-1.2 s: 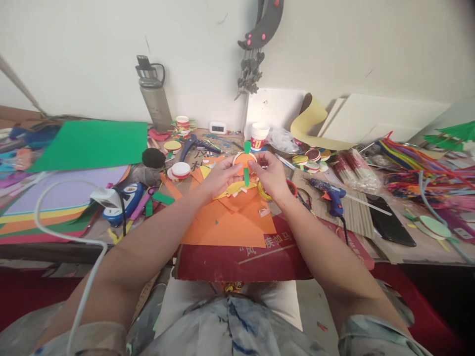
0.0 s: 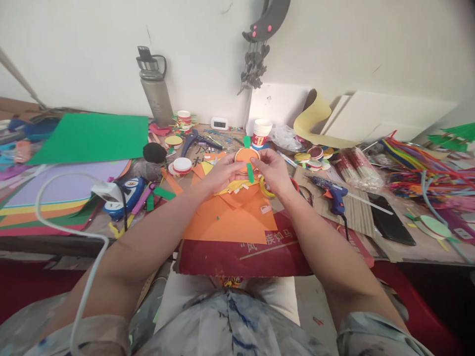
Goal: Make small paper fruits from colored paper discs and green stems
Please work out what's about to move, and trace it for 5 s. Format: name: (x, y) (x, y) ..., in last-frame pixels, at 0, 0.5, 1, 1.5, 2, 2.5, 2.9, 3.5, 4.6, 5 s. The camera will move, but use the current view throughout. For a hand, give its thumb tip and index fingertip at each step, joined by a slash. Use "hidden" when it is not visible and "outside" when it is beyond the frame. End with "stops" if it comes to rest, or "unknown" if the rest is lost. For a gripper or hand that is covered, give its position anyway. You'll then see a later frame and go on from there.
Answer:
left hand: (251, 165)/(250, 160) (249, 166)/(248, 162) (249, 169)/(249, 164) (250, 172)/(250, 167) (254, 173)/(253, 167) (256, 175)/(255, 168) (252, 166)/(250, 164) (247, 165)/(245, 163) (253, 163)/(241, 166) (252, 161)/(243, 163)

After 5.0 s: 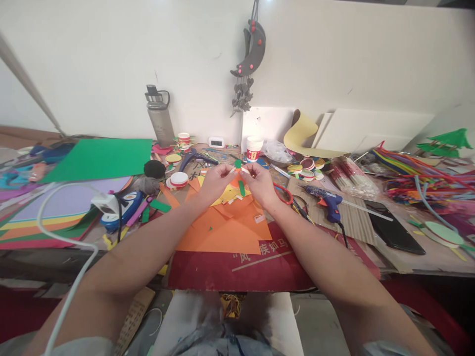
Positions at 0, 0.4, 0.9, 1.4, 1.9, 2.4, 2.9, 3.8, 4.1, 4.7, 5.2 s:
orange paper disc with green stems: (239, 176) (238, 173) (236, 172) (238, 174) (240, 174) (241, 178) (241, 183) (241, 183) (235, 177) (239, 175) (231, 166)
left hand: (243, 171)/(236, 175) (244, 172)/(236, 171) (240, 169)/(231, 172) (240, 173)/(233, 173) (240, 173)/(236, 174) (239, 176)/(236, 178) (239, 157)/(247, 176) (237, 157)/(249, 175) (226, 152)/(239, 170) (241, 175)/(239, 171) (232, 163)/(227, 162)
right hand: (239, 171)/(241, 173) (239, 170)/(242, 173) (236, 170)/(242, 175) (237, 172)/(242, 173) (238, 171)/(243, 175) (242, 165)/(248, 166) (242, 162)/(249, 170) (243, 162)/(248, 168) (236, 169)/(243, 168) (238, 171)/(245, 172) (248, 159)/(232, 171)

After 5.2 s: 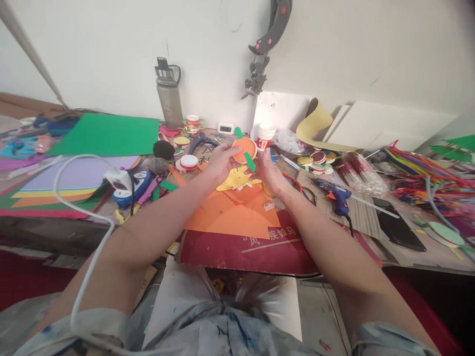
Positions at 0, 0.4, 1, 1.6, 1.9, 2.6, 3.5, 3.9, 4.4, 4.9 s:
orange paper disc with green stems: (244, 150) (213, 130) (238, 146) (239, 152) (239, 153) (240, 151) (244, 150) (246, 149) (250, 145) (251, 145)
yellow paper disc with red rim: hidden (256, 164) (256, 164) (256, 164) (256, 161) (253, 151) (251, 152) (252, 150) (253, 146) (257, 145)
left hand: (245, 147)/(240, 147) (211, 128)/(206, 127) (239, 140)/(233, 141) (241, 145)/(237, 146) (241, 147)/(237, 148) (241, 140)/(241, 143) (249, 145)/(248, 142) (256, 155)/(248, 141) (251, 154)/(248, 143) (252, 150)/(257, 149)
right hand: (263, 145)/(242, 157) (257, 155)/(255, 164) (257, 162)/(260, 149) (253, 164)/(257, 156) (253, 166)/(257, 155) (247, 163)/(254, 139) (250, 165)/(251, 139) (247, 163)/(252, 138) (260, 150)/(258, 144) (263, 147)/(257, 147)

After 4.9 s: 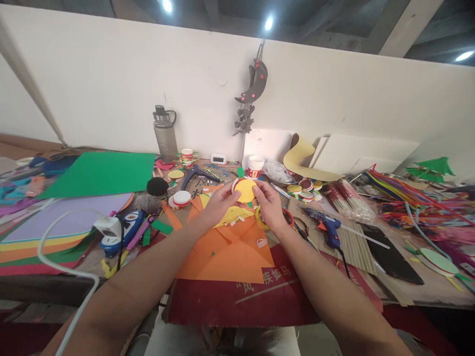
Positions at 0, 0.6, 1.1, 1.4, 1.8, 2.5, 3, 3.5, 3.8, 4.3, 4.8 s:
orange paper disc with green stems: (242, 184) (239, 185) (237, 187) (239, 187) (237, 190) (242, 190) (245, 187) (245, 184) (244, 185) (231, 184) (232, 184)
yellow paper disc with red rim: (246, 190) (247, 188) (243, 190) (244, 190) (234, 185) (243, 194) (245, 193) (245, 191) (245, 191) (229, 178) (230, 178)
left hand: (243, 192)/(248, 186) (243, 191)/(246, 186) (233, 182)/(241, 188) (236, 185)/(245, 189) (234, 183)/(234, 183) (244, 193)/(241, 185) (244, 197)/(240, 188) (243, 195)/(239, 186) (244, 193)/(241, 186) (225, 174)/(226, 180) (226, 175)/(227, 181)
right hand: (253, 186)/(249, 183) (238, 198)/(247, 177) (238, 202)/(245, 176) (237, 202)/(245, 177) (256, 185)/(252, 182) (242, 194)/(246, 187) (244, 193)/(247, 187) (240, 197)/(246, 187) (241, 195)/(246, 191) (253, 184)/(253, 184) (248, 187)/(249, 191)

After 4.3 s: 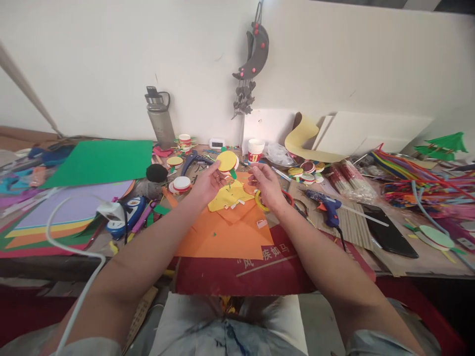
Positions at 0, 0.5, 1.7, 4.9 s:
orange paper disc with green stems: (229, 168) (230, 168) (236, 174) (232, 198)
yellow paper disc with red rim: (226, 161) (228, 161) (242, 177) (232, 192)
left hand: (223, 158)/(223, 164) (223, 158)/(225, 165) (246, 175)/(235, 179) (236, 141)/(241, 155)
right hand: (251, 166)/(251, 167) (246, 169)/(248, 175) (232, 190)/(246, 162) (284, 156)/(251, 166)

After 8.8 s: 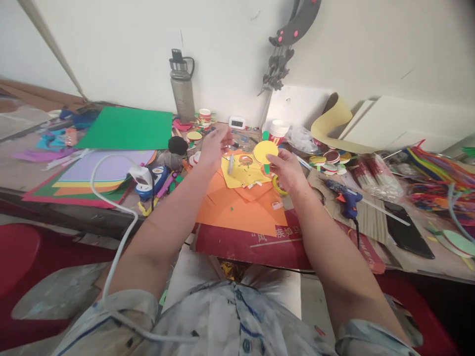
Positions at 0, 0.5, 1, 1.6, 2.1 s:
yellow paper disc with red rim: (266, 152) (267, 155) (258, 159) (261, 151) (263, 153)
left hand: (231, 123)/(232, 133) (238, 165)/(230, 158) (233, 163)/(231, 159) (263, 156)/(253, 154) (261, 161)/(260, 149)
right hand: (264, 156)/(270, 154) (262, 157)/(271, 156) (252, 160)/(261, 158) (259, 152)/(264, 150) (260, 152)/(263, 153)

